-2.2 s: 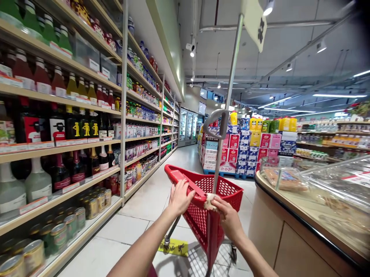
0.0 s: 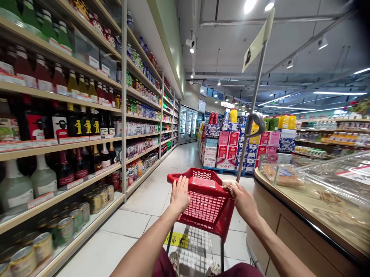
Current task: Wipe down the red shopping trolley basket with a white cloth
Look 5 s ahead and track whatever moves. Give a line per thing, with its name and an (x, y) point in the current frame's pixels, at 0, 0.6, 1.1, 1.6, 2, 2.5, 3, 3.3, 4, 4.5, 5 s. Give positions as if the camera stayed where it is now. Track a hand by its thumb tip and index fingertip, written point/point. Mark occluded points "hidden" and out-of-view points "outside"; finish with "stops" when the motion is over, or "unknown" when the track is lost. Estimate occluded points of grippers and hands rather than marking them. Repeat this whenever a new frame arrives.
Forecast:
red shopping trolley: (201, 205) (206, 210) (208, 208) (210, 206) (207, 209) (205, 204) (204, 204) (206, 205) (204, 205) stops
white cloth: (227, 186) (214, 188) (197, 189) (206, 186) (220, 191) (200, 184) (184, 178) (208, 183) (197, 176) (197, 175) (187, 175)
left hand: (187, 195)/(187, 179) (218, 202)/(214, 178) (195, 191)/(200, 188) (207, 187)/(209, 183) (213, 189)/(213, 186) (195, 186)/(200, 181) (193, 180)/(196, 181) (204, 183)/(206, 183) (204, 183)/(207, 181) (199, 182)/(204, 182) (191, 182)/(197, 178)
right hand: (229, 191)/(221, 185) (214, 192)/(212, 176) unknown

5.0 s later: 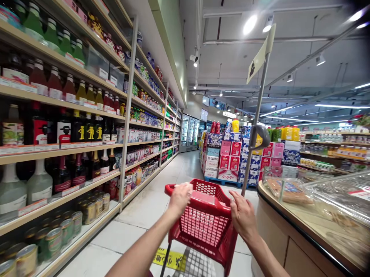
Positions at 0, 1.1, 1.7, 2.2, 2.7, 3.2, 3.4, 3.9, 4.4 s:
white cloth: (186, 187) (220, 204) (233, 207) (221, 203) (213, 200) (214, 202) (243, 209) (231, 208) (236, 200)
left hand: (190, 195)/(196, 191) (191, 208)/(189, 192) (190, 205)/(188, 192) (191, 204)/(188, 192) (193, 205)/(190, 192) (193, 204)/(191, 192) (189, 198)/(187, 192) (187, 198)/(185, 194) (198, 211)/(196, 201)
right hand: (231, 202)/(226, 192) (225, 207)/(222, 207) (235, 208)/(229, 202) (227, 208)/(221, 200) (223, 207)/(217, 198) (227, 210)/(221, 200) (243, 210)/(237, 203) (240, 210)/(233, 203) (241, 204)/(235, 199)

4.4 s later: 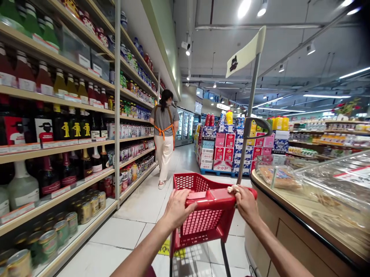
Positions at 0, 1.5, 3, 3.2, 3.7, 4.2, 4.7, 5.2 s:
red shopping trolley: (202, 210) (186, 210) (188, 211) (188, 211) (191, 221) (195, 222) (195, 226) (195, 226)
white cloth: (232, 190) (213, 200) (224, 239) (230, 201) (223, 225) (183, 232) (142, 242) (166, 243)
left hand: (195, 204)/(192, 194) (196, 227)/(195, 205) (191, 234)/(196, 210) (188, 235)/(194, 212) (181, 241)/(185, 217) (152, 240)/(149, 218) (123, 257)/(126, 235) (159, 241)/(159, 232)
right hand: (237, 193)/(230, 189) (222, 197)/(216, 195) (230, 229)/(222, 223) (234, 220)/(228, 213) (232, 224)/(228, 214) (187, 237)/(180, 230) (143, 246)/(138, 242) (173, 245)/(166, 238)

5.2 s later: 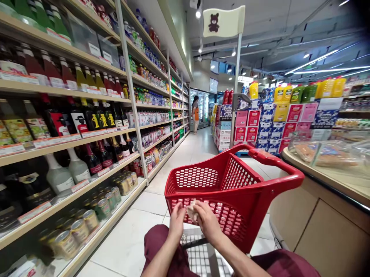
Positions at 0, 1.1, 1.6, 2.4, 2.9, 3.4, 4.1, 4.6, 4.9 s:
red shopping trolley: (219, 199) (219, 199) (219, 199) (219, 191) (219, 192) (215, 189) (216, 192) (219, 195) (220, 195)
white cloth: (193, 210) (197, 211) (205, 210) (230, 189) (248, 208) (287, 178) (250, 187) (218, 195) (198, 194)
left hand: (186, 208)/(185, 201) (207, 216)/(209, 219) (189, 212)/(191, 204) (214, 220)/(218, 204) (229, 223)/(236, 206) (234, 219)/(243, 201) (217, 214)/(223, 198) (200, 216)/(205, 200) (181, 216)/(184, 197)
right hand: (199, 212)/(191, 206) (204, 212)/(198, 201) (209, 219)/(199, 215) (238, 219)/(227, 211) (258, 216)/(246, 207) (290, 205)/(278, 193) (259, 213)/(246, 201) (227, 216)/(216, 208) (206, 217)/(196, 211)

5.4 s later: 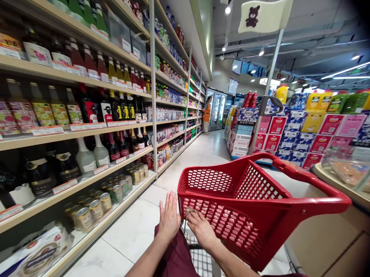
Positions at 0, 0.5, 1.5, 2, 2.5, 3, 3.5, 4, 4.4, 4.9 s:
red shopping trolley: (240, 206) (237, 202) (229, 196) (228, 196) (229, 192) (229, 196) stops
white cloth: (189, 212) (207, 190) (244, 190) (266, 216) (291, 198) (308, 196) (302, 187) (285, 186) (263, 185) (248, 188)
left hand: (174, 212)/(176, 194) (187, 210)/(189, 191) (219, 210)/(224, 192) (236, 215)/(245, 196) (252, 219)/(263, 200) (242, 214)/(251, 196) (224, 212)/(226, 193) stops
right hand: (188, 218)/(183, 214) (214, 215)/(204, 207) (251, 219)/(240, 207) (278, 229)/(266, 215) (308, 225)/(295, 207) (332, 216)/(312, 197) (306, 200)/(288, 186) (299, 198)/(281, 187) (282, 199)/(265, 187) (264, 201)/(250, 189)

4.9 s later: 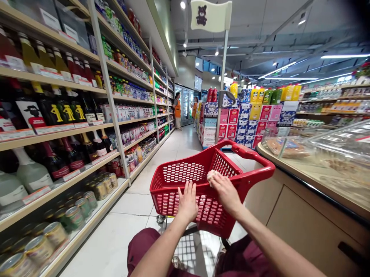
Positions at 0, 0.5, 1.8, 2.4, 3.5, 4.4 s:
white cloth: (212, 177) (233, 169) (203, 178) (211, 186) (183, 188) (161, 184)
left hand: (196, 202)/(195, 184) (195, 203)/(194, 184) (179, 205)/(182, 186) (217, 204)/(211, 180) (173, 197)/(181, 185) (157, 196)/(160, 181)
right hand: (225, 185)/(214, 177) (233, 182)/(223, 173) (215, 188)/(205, 179) (222, 191)/(220, 178) (215, 187)/(211, 183) (213, 188)/(207, 185)

